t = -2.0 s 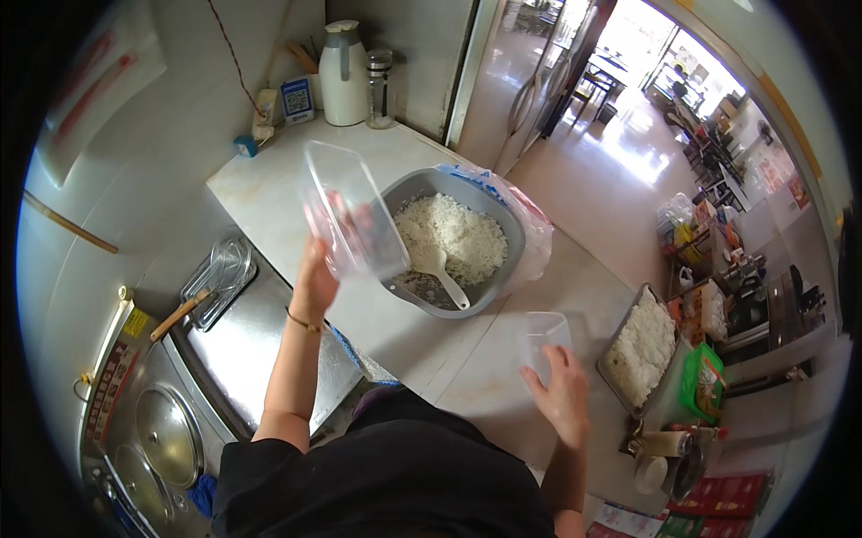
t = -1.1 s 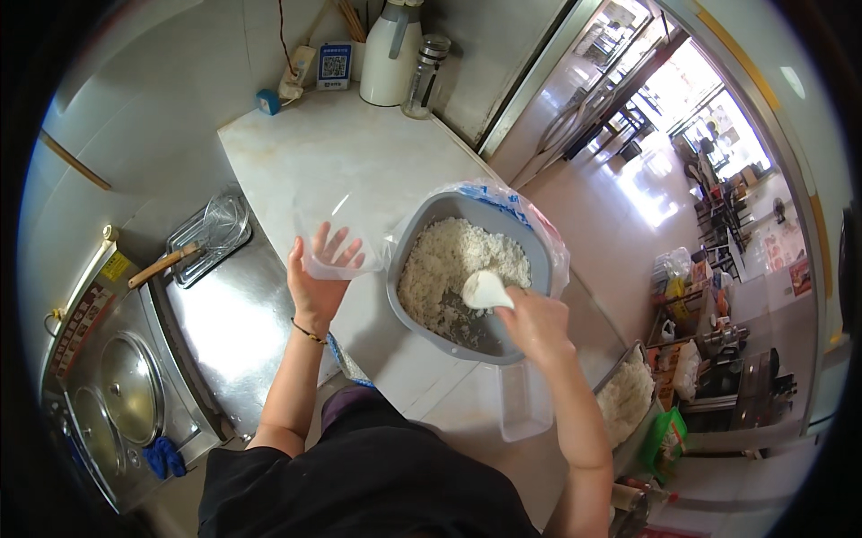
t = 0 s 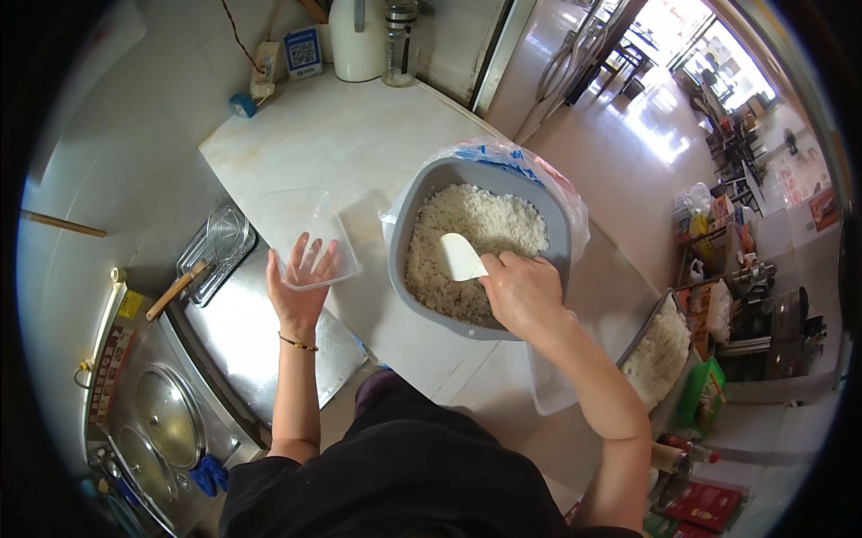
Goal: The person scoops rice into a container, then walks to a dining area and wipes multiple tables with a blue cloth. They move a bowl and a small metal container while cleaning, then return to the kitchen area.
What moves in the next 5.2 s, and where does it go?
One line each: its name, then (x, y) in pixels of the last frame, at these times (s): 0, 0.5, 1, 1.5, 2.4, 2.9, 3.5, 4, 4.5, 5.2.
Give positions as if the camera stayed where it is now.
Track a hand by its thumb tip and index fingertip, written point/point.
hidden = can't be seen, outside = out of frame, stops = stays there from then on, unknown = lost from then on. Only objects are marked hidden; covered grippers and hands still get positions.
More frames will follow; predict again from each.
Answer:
clear plastic container: (310, 239) (360, 224) (348, 213) stops
white rice paddle: (465, 258) (440, 254) (436, 253) (452, 241) (477, 241) (479, 261) (473, 266) (470, 264) (465, 259) (452, 261)
left hand: (267, 252)/(306, 234) (312, 223)/(324, 223) (293, 226)/(293, 221) (409, 250)/(422, 242) (440, 235)/(443, 233) (445, 234)/(447, 232) (461, 235)/(462, 237) (459, 229)/(461, 230) (467, 205)/(467, 198) (584, 124)/(579, 122)
right hand: (490, 282)/(499, 279) (461, 274)/(461, 264) (457, 273)/(457, 259) (472, 267)/(472, 250) (500, 277)/(506, 254) (502, 291)/(506, 271) (495, 244)/(492, 234) (490, 245)/(487, 232) (490, 258)/(481, 250) (468, 271)/(463, 259)

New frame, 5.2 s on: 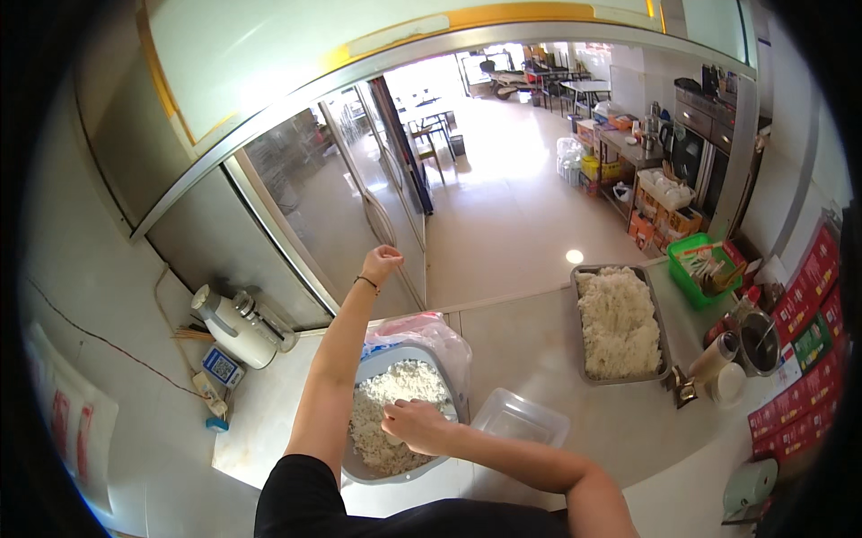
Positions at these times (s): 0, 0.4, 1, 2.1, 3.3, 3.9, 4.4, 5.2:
white rice paddle: (392, 433) (396, 431) (401, 429) (410, 414) (410, 414) hidden hidden hidden
blue cloth: hidden hidden hidden outside (584, 507) (787, 445) (810, 358) (759, 209)
left hand: (401, 257)/(399, 257) (403, 249)/(412, 244) (401, 251)/(400, 247) outside (554, 471)/(544, 469) (775, 435)/(774, 434) (800, 361)/(801, 356) (745, 232)/(738, 233)
right hand: (404, 431)/(393, 427) (412, 431)/(398, 421) (417, 423)/(399, 416) outside (595, 505)/(592, 498) (791, 427)/(783, 419) (811, 347)/(806, 344) (757, 207)/(751, 201)

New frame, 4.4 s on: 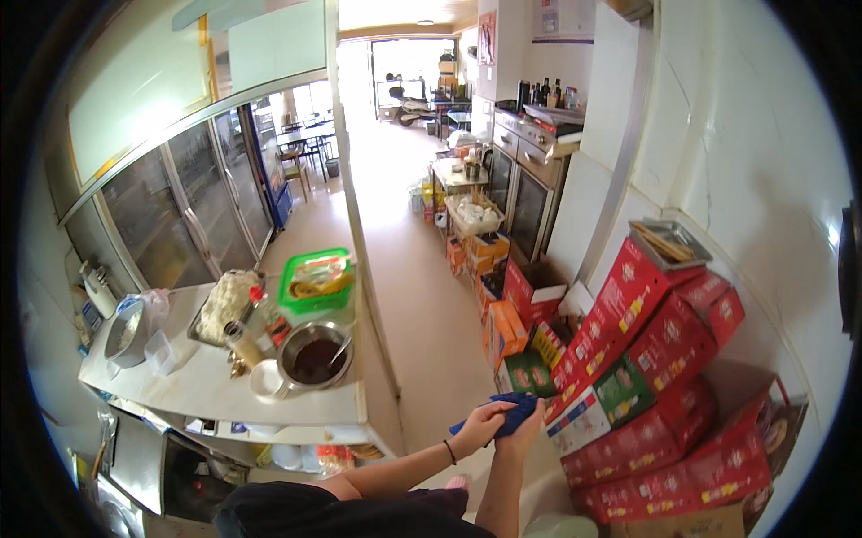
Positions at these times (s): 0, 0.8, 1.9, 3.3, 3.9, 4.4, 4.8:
blue cloth: (509, 413) (487, 231) (406, 143) (344, 126) (355, 121) (329, 120) (320, 135)
left hand: (505, 412)/(516, 406) (472, 246)/(469, 247) (411, 144)/(400, 144) (346, 122)/(347, 125) (355, 117)/(357, 117) (325, 122)/(324, 121) (319, 137)/(313, 139)
right hand: (544, 399)/(529, 392) (495, 216)/(494, 210) (417, 130)/(407, 132) (346, 119)/(344, 121) (356, 116)/(353, 119) (330, 115)/(330, 115) (329, 128)/(329, 130)

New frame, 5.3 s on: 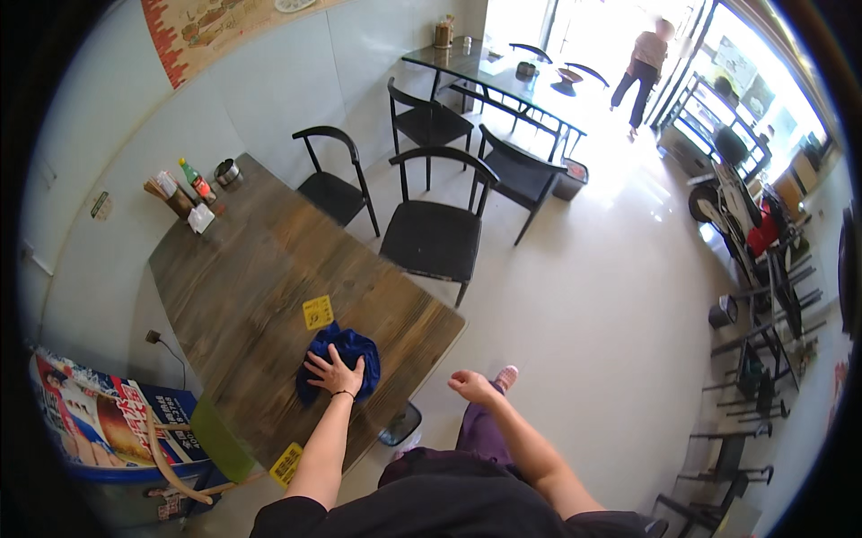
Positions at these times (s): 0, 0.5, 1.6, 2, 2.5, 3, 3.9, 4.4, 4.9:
blue cloth: (342, 363) (372, 342) (560, 109) (564, 108) (532, 102) (490, 94) (570, 124) (587, 107) (576, 101)
left hand: (360, 363)/(329, 349) (369, 335)/(356, 337) (541, 105)/(539, 108) (562, 124)/(561, 126) (551, 137)/(551, 140) (553, 130)/(552, 135) (579, 116)/(577, 118) (604, 107)/(603, 109) (594, 114)/(592, 117)
right hand: (449, 383)/(454, 378) (521, 284)/(522, 287) (609, 146)/(608, 150) (575, 120)/(568, 109) (529, 112)/(521, 104) (488, 101)/(480, 95) (579, 134)/(570, 127) (589, 114)/(585, 108) (574, 104)/(569, 98)

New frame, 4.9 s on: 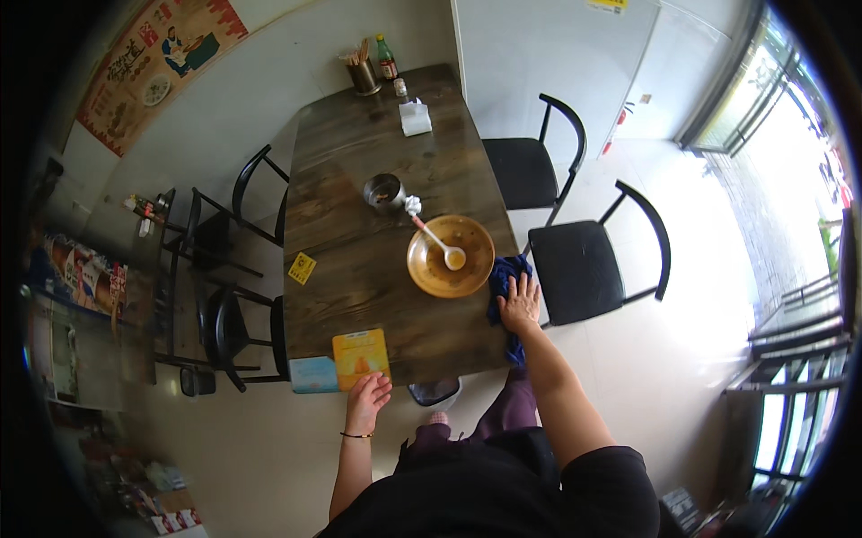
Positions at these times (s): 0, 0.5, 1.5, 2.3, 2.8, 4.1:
blue cloth: (510, 296) (510, 292) (494, 279) (473, 200) (463, 179) (447, 108)
left hand: (371, 378)/(380, 375) (445, 377)/(447, 370) (529, 490)/(518, 481) (490, 413)/(488, 409) (461, 393)/(458, 389) (371, 266)/(366, 272)
right hand: (500, 298)/(513, 277) (505, 313)/(505, 283) (479, 289)/(476, 260) (464, 223)/(461, 200) (452, 199)/(450, 178) (449, 119)/(447, 104)

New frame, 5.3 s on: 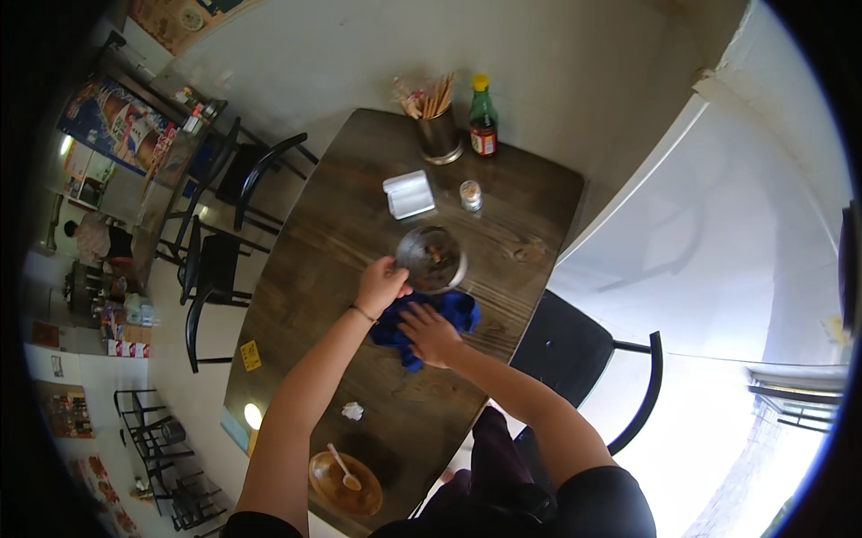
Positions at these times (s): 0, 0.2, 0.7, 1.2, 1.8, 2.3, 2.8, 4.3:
blue cloth: (426, 324) (542, 264) (546, 224) (493, 302) (373, 259) (303, 282) (344, 176) (398, 359)
small round metal container: (431, 260) (484, 224) (517, 168) (517, 189) (506, 194) stops
left hand: (404, 269)/(404, 269) (454, 236)/(453, 239) (493, 181)/(488, 186) (500, 196)/(497, 208) (407, 247)/(391, 235) (290, 341)/(285, 333) (273, 362)/(271, 357) (356, 479)/(371, 465)
right hand: (412, 346)/(402, 322) (505, 274)/(515, 247) (495, 205)/(498, 185) (459, 325)/(466, 293) (353, 286)/(355, 248) (287, 309)/(276, 292) (330, 185)/(333, 166) (398, 371)/(380, 356)

